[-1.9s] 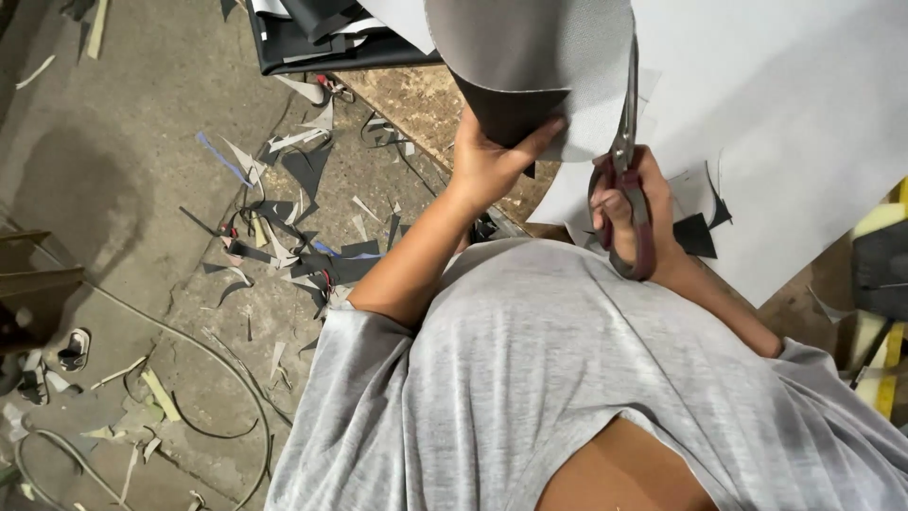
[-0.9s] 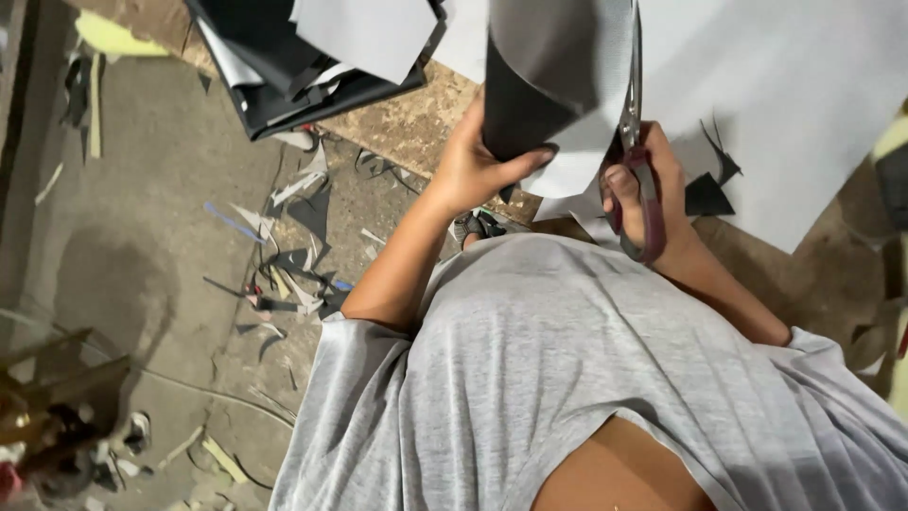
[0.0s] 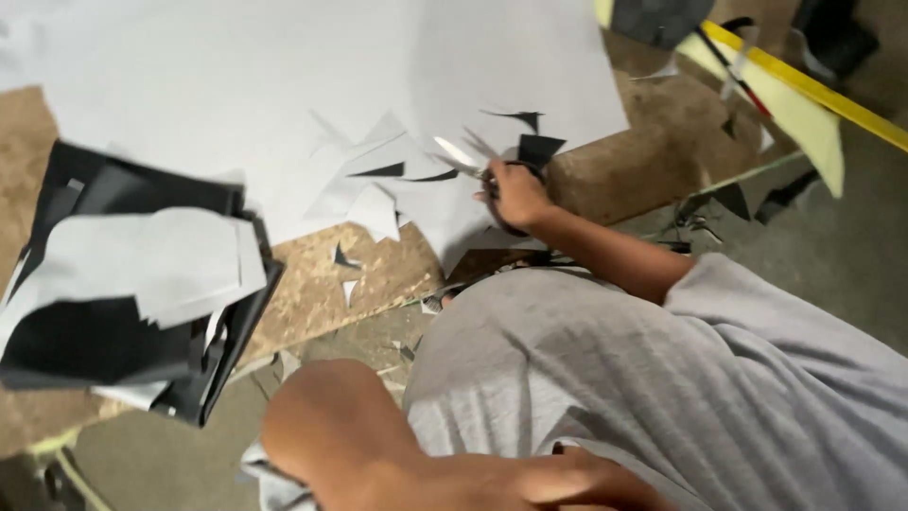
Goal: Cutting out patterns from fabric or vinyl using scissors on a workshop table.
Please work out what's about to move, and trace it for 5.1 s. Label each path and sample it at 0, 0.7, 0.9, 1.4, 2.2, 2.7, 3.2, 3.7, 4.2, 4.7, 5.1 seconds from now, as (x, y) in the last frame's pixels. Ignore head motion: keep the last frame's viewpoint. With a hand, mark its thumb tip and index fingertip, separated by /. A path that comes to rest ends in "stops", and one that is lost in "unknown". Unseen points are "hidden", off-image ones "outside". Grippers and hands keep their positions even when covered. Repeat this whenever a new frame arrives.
maroon-handled scissors: (490, 179) (498, 165) (492, 146) (472, 198) (480, 84) (437, 227) (474, 225) (466, 211) (430, 244) (417, 242) (391, 239)
grey vinyl panel: hidden hidden hidden hidden hidden (376, 240) (370, 244) (366, 246) (374, 251) (372, 257) (368, 266)
large grey vinyl sheet: (340, 92) (340, 92) (407, 139) (445, 139) (421, 156) (441, 162) (423, 192) (422, 206) (405, 228) (357, 284) (299, 339)
left hand: (312, 198)/(247, 188) (375, 184)/(359, 161) (402, 201)/(385, 181) (346, 194)/(320, 175) (351, 224)/(325, 233) (388, 266)/(384, 272) (395, 260)/(391, 260) (385, 270)/(373, 266) (408, 278)/(388, 271) (410, 284)/(393, 280) (400, 291)/(383, 285)
right hand: (481, 197)/(490, 174) (490, 166)/(492, 156) (477, 152)/(489, 134) (471, 206)/(473, 190) (461, 94)/(467, 66) (411, 220)/(425, 228) (445, 218)/(473, 245) (445, 212)/(468, 231) (401, 250)/(430, 255) (389, 248)/(420, 254) (362, 252)/(385, 242)

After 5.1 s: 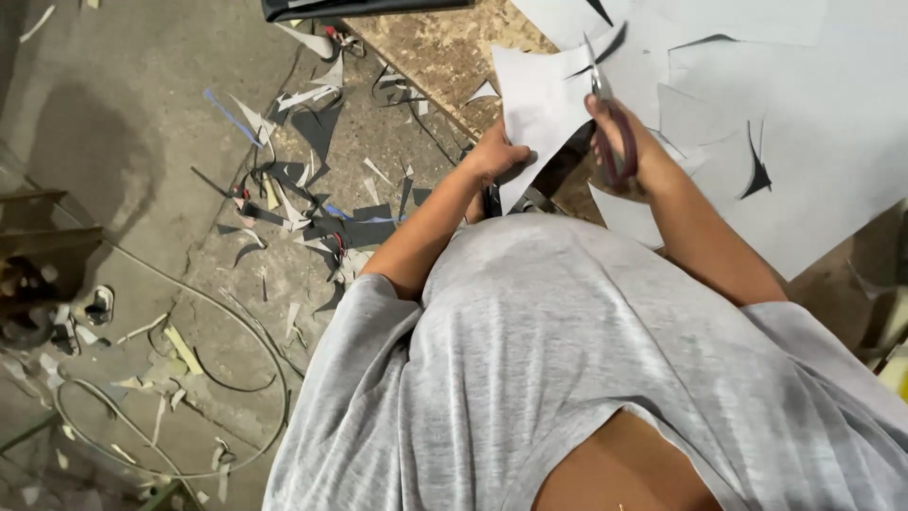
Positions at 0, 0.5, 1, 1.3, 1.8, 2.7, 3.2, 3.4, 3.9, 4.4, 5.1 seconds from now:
maroon-handled scissors: (606, 116) (609, 77) (674, 26) (616, 151) (632, 118) (696, 80) (735, 73) (668, 129) (705, 160) (748, 141) (780, 151)
grey vinyl panel: (542, 106) (553, 103) (549, 32) outside (548, 8) (565, 39) (598, 36) (561, 9) (629, 22) (675, 47) (642, 127)
left hand: (533, 155)/(525, 133) (530, 136)/(530, 107) (530, 92)/(519, 36) (521, 31)/(513, 24) (553, 42)/(553, 48) (567, 89)/(562, 59) (584, 57)/(559, 27) (558, 29)/outside (638, 48)/outside (670, 83)/outside (653, 116)/(686, 57)
right hand: (590, 94)/(587, 111) (568, 99)/(597, 58) (645, 23)/outside (608, 139)/(585, 150) (619, 105)/(603, 105) (705, 54)/(679, 74) (690, 65)/(714, 41) (649, 135)/(640, 109) (690, 163)/(676, 146) (726, 152)/(724, 129) (793, 137)/(752, 125)

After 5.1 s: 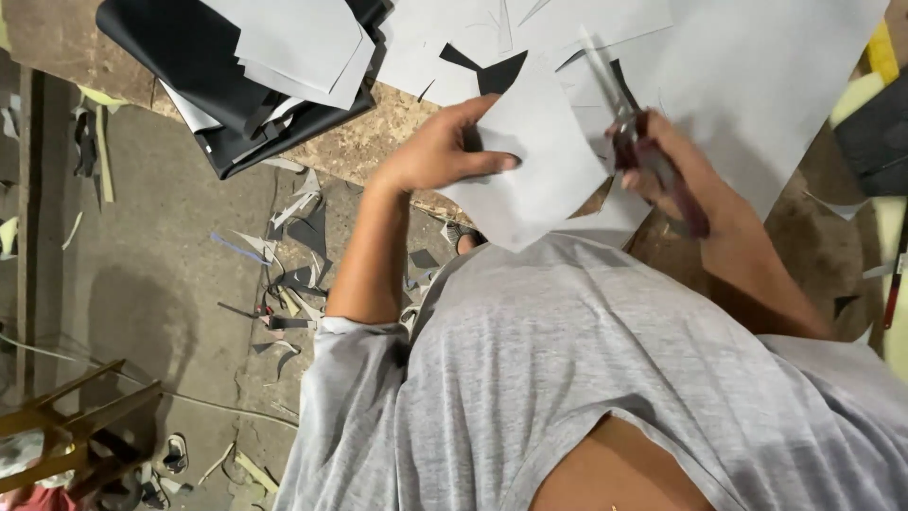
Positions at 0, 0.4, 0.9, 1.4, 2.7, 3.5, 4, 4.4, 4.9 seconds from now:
maroon-handled scissors: (641, 146) (613, 192) (604, 190) (615, 158) (592, 169) (591, 157) (611, 145) (570, 169) (571, 150)
grey vinyl panel: (528, 163) (518, 170) (521, 188) (482, 162) (307, 57) stops
grey vinyl panel: hidden hidden hidden hidden (534, 112) (549, 134) (521, 160) (464, 122) (521, 126)
black triangular vinyl scrap: (502, 72) (502, 72) (502, 72) (502, 72) (491, 118) (513, 134) (499, 138) (454, 88) (518, 86)
left hand: (511, 163)/(521, 106) (505, 160)/(518, 111) (509, 183)/(520, 144) (448, 153)/(456, 106) (522, 140)/(505, 131) (537, 167)/(520, 146) (505, 168)/(501, 150) (472, 134)/(460, 137) (530, 151)/(514, 140)
right hand: (639, 135)/(614, 130) (580, 217)/(585, 175) (572, 210)/(579, 171) (600, 169)/(592, 162) (578, 154)/(573, 182) (576, 129)/(577, 160) (599, 119)/(593, 153) (556, 157)/(560, 180) (551, 122)/(558, 147)

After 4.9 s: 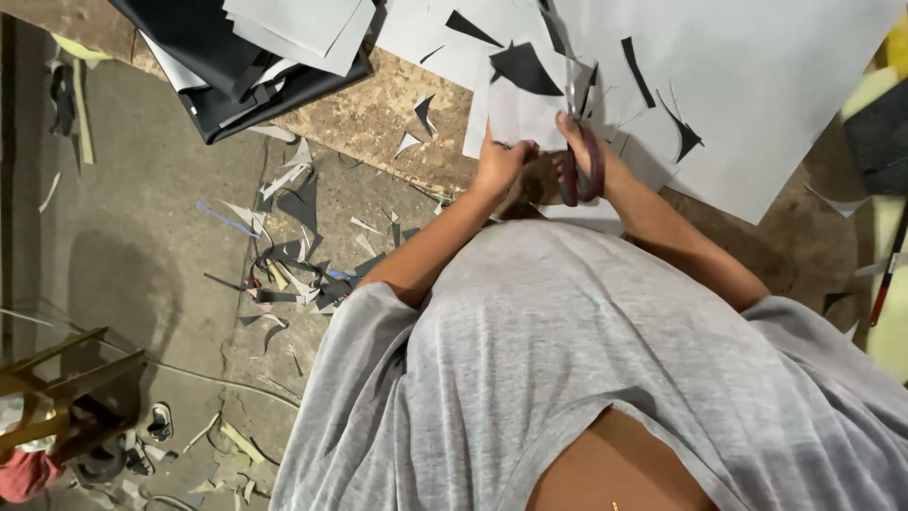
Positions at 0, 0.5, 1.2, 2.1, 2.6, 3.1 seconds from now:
maroon-handled scissors: (576, 139) (630, 108) (616, 123) (600, 158) (614, 154) (584, 167)
grey vinyl panel: (525, 111) (545, 122) (460, 79) (520, 48) (533, 62) (515, 89)
black triangular vinyl scrap: (525, 68) (578, 101) (466, 42) hidden hidden hidden
left hand: (533, 137)/(518, 125) (531, 140)/(529, 130) (443, 70)/(448, 37) (498, 62)/(465, 16) (519, 86)/(494, 24) (507, 126)/(466, 44)
right hand: (558, 109)/(561, 135) (602, 91)/(608, 95) (595, 129)/(591, 122) (579, 173)/(572, 143) (592, 170)/(586, 142) (567, 160)/(557, 145)

